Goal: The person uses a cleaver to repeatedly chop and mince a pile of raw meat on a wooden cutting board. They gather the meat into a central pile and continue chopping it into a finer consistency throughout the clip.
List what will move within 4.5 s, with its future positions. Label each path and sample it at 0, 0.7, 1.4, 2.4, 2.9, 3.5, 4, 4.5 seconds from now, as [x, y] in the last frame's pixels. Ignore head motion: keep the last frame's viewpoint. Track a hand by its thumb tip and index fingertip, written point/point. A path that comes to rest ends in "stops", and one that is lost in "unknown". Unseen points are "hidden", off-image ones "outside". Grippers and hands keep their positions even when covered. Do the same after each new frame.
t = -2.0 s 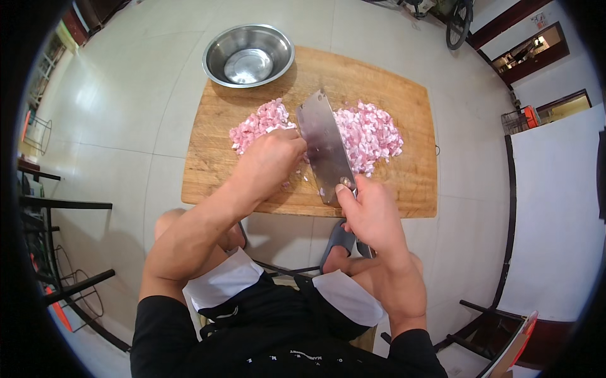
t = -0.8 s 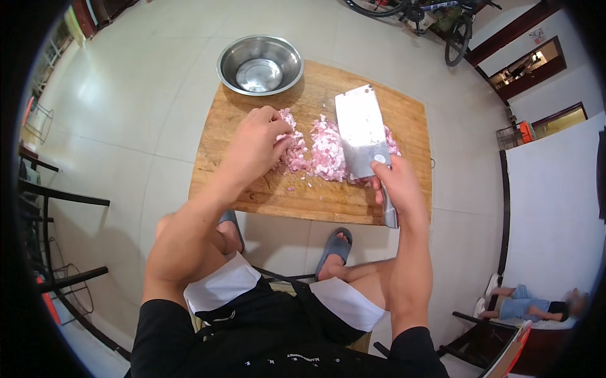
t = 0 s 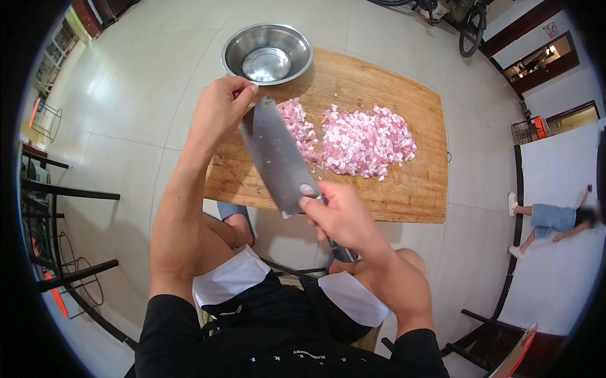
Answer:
steel meat cleaver: [282, 163] [318, 142] [401, 135] [357, 109] [400, 124] [390, 128] [380, 124] [330, 187]
pile of diced raw meat: [348, 140] [366, 137] [345, 135] [354, 143] stops
left hand: [253, 87]/[250, 92] [274, 99]/[268, 102] [262, 127]/[258, 126] [290, 116]/[297, 98] [297, 118]/[308, 104] [298, 126]/[310, 109] [286, 113]/[297, 97] [270, 96]/[280, 87]
right hand: [302, 201]/[301, 210] [334, 170]/[333, 180] [405, 165]/[402, 173] [396, 128]/[386, 116] [424, 154]/[422, 138] [395, 171]/[400, 157] [393, 181]/[397, 166] [373, 205]/[371, 205]

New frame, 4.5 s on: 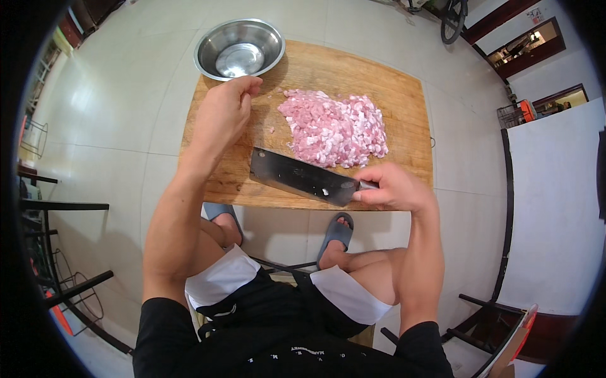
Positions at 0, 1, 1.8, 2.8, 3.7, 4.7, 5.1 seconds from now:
steel meat cleaver: [311, 180] [338, 131] [305, 128] [385, 120] [348, 108] [345, 175] [345, 132]
pile of diced raw meat: [334, 129] [334, 129] [344, 128] [337, 128] [345, 138] [339, 133] [338, 133]
left hand: [244, 91]/[255, 81] [234, 88]/[247, 76] [288, 126]/[290, 113] [317, 125]/[326, 110] [317, 136]/[318, 128] [280, 88]/[279, 88] [277, 91]/[277, 91]
right hand: [356, 196]/[355, 196] [347, 161]/[345, 158] [307, 154]/[309, 155] [387, 167]/[385, 149] [390, 130]/[382, 117] [397, 176]/[382, 160] [395, 133]/[385, 114]

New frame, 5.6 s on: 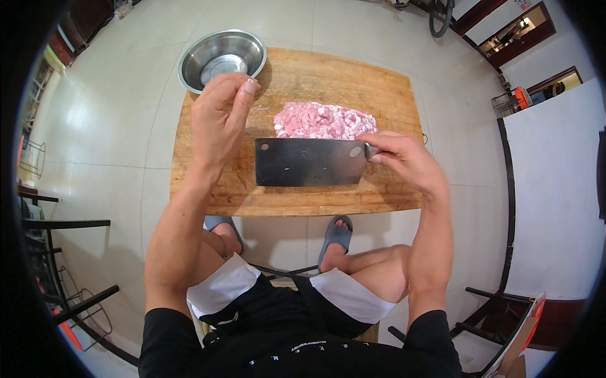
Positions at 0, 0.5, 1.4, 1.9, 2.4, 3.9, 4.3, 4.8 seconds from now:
steel meat cleaver: [317, 161] [329, 141] [293, 143] [399, 139] [386, 137] [344, 145] [356, 86] [338, 112]
pile of diced raw meat: [324, 125] [324, 116] [335, 133] [325, 136] [325, 136] [319, 121] [323, 133] [324, 138]
left hand: [252, 84]/[253, 88] [240, 81]/[244, 83] [230, 79]/[237, 83] [252, 85]/[257, 90] [258, 90]/[261, 91] [244, 80]/[248, 82] [246, 82]/[249, 86] [248, 81]/[252, 84]
right hand: [375, 159]/[360, 138] [379, 148]/[369, 129] [309, 175]/[314, 167] [396, 178]/[396, 164] [384, 179]/[390, 151] [393, 142]/[378, 130] [405, 113]/[396, 98] [388, 129]/[376, 116]

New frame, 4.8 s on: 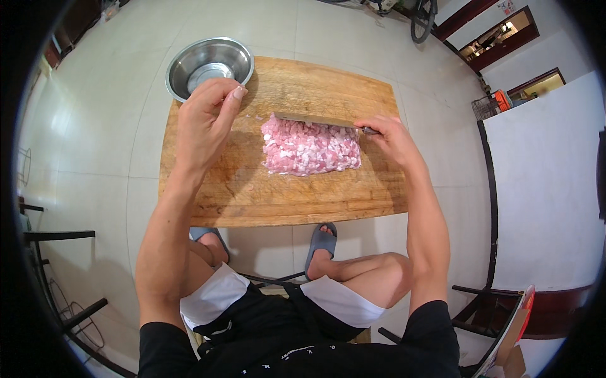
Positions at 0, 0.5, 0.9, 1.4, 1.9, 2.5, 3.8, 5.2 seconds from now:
steel meat cleaver: [322, 120] [329, 140] [333, 161] [300, 135] [298, 176] [293, 156] [380, 143] [376, 144]
pile of diced raw meat: [311, 146] [307, 149] [302, 133] [301, 157] [319, 145] stops
left hand: [237, 91]/[239, 94] [237, 86]/[237, 88] [235, 85]/[239, 85] [237, 87]/[236, 90] [235, 90]/[236, 90] [225, 82]/[227, 87] [289, 160]/[297, 144] [284, 163]/[296, 144]
right hand: [371, 136]/[359, 124] [377, 163]/[363, 151] [375, 186]/[364, 174] [353, 162]/[338, 148] [350, 203]/[340, 186] [333, 187]/[322, 178] [384, 174]/[375, 164] [384, 173]/[374, 172]

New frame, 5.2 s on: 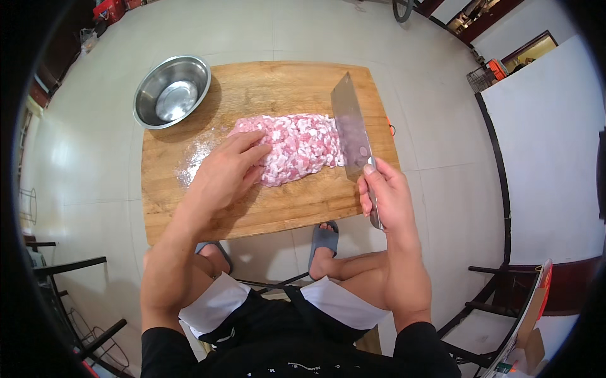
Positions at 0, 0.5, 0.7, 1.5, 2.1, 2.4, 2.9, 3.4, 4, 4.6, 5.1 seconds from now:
steel meat cleaver: [353, 134] [362, 131] [348, 138] [366, 125] [351, 137] [354, 137] [346, 137] [345, 138] [357, 133] [358, 128] [346, 139]
right hand: [366, 166]/[356, 165] [372, 165]/[361, 167] [360, 169]/[350, 172] [374, 165]/[364, 162] [366, 167]/[358, 170] [365, 169]/[357, 172] [358, 172]/[351, 178] [358, 172]/[351, 177] [367, 169]/[360, 178] [367, 168]/[361, 181] [358, 169]/[354, 183]

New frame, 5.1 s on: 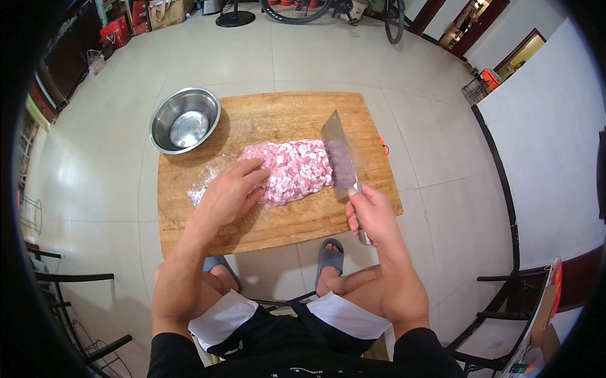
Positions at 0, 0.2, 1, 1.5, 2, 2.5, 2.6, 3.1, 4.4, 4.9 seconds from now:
steel meat cleaver: [340, 162] [341, 159] [334, 161] [340, 154] [347, 149] [352, 140] [343, 147] [335, 157] stops

